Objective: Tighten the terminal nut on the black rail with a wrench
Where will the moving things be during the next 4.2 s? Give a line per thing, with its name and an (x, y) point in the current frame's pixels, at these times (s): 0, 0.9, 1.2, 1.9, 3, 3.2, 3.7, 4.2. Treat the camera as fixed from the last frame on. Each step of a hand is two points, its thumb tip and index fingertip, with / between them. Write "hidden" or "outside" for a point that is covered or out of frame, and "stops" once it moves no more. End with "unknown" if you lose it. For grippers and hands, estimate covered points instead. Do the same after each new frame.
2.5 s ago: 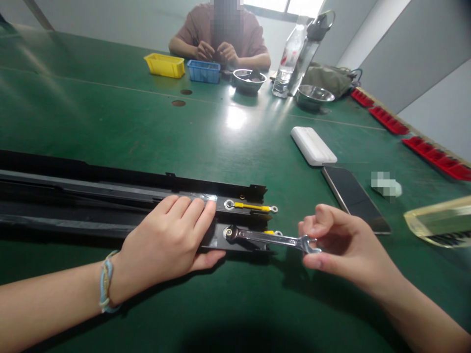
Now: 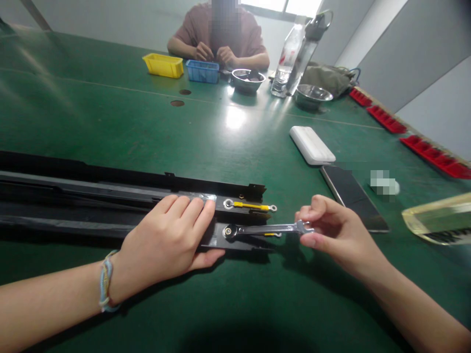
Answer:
silver combination wrench: (269, 228) (268, 231) (271, 241) (262, 222) (271, 243) (270, 237) (264, 220) (270, 239)
right hand: (294, 241)/(312, 227) (297, 249)/(314, 232) (299, 274)/(320, 248) (297, 217)/(298, 213) (305, 276)/(322, 254) (302, 259)/(316, 239) (292, 221)/(294, 211) (306, 270)/(318, 244)

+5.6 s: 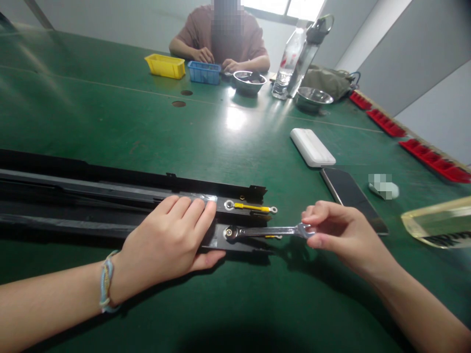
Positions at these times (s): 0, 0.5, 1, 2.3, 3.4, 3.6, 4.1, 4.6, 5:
silver combination wrench: (269, 231) (273, 243) (268, 226) (272, 235) (273, 245) (273, 237) (269, 226) stops
right hand: (303, 244)/(311, 230) (306, 277)/(319, 256) (295, 231)/(302, 223) (301, 250)/(310, 238) (305, 276)/(322, 258) (301, 255)/(311, 241) (294, 231)/(302, 222) (298, 243)/(310, 233) (295, 235)/(307, 227)

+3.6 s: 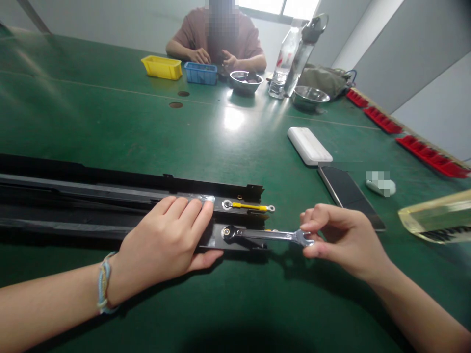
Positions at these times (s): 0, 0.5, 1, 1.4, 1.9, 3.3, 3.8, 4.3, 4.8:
silver combination wrench: (269, 234) (265, 223) (266, 228) (265, 225) (265, 228) (264, 221) (263, 225) (267, 226) (262, 229)
right hand: (296, 251)/(307, 237) (290, 228)/(298, 219) (293, 240)/(305, 230) (290, 232)/(302, 224) (290, 236)/(305, 227) (286, 229)/(295, 214) (289, 243)/(301, 223) (295, 236)/(303, 224) (296, 237)/(301, 226)

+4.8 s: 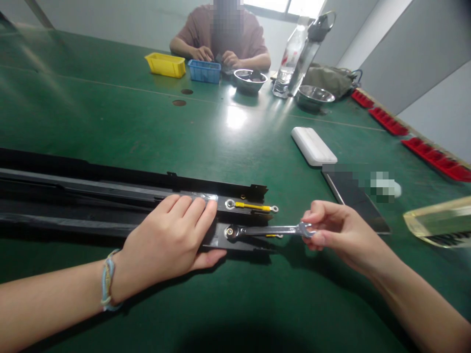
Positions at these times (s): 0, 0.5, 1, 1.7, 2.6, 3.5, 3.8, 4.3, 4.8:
silver combination wrench: (270, 230) (274, 230) (272, 227) (271, 223) (273, 231) (275, 246) (275, 238) (263, 225) (273, 247)
right hand: (306, 240)/(310, 229) (307, 246)/(314, 230) (307, 234)/(313, 225) (302, 227)/(305, 218) (308, 243)/(314, 229) (315, 284)/(320, 256) (314, 265)/(318, 245) (293, 223)/(296, 218) (318, 286)/(322, 257)

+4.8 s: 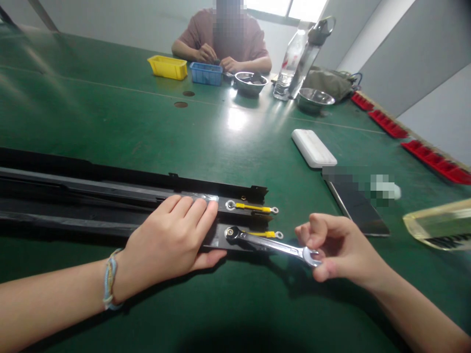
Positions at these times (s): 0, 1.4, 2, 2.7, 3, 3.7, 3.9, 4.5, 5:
silver combination wrench: (274, 245) (275, 239) (265, 226) (268, 234) (264, 220) (271, 241) (273, 238) (270, 222) (274, 229)
right hand: (315, 281)/(320, 254) (317, 266)/(320, 248) (297, 231)/(301, 224) (298, 254)/(307, 240) (293, 219)/(294, 213) (301, 266)/(313, 249) (305, 259)/(312, 242) (296, 227)/(298, 214) (303, 245)/(313, 231)

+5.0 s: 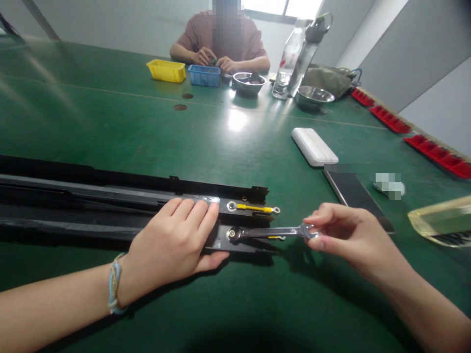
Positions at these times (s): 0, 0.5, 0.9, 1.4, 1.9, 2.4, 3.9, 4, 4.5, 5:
silver combination wrench: (273, 232) (269, 234) (261, 224) (266, 244) (261, 225) (264, 249) (260, 243) (260, 239) (257, 222) (262, 245)
left hand: (229, 248)/(214, 210) (224, 249)/(209, 210) (219, 247)/(205, 209) (218, 248)/(205, 209) stops
right hand: (301, 248)/(312, 234) (303, 251)/(311, 234) (294, 222)/(292, 216) (310, 274)/(312, 248) (298, 224)/(302, 219) (309, 284)/(319, 264) (303, 270)/(312, 256) (300, 258)/(307, 245) (289, 219)/(293, 211) (307, 276)/(313, 250)

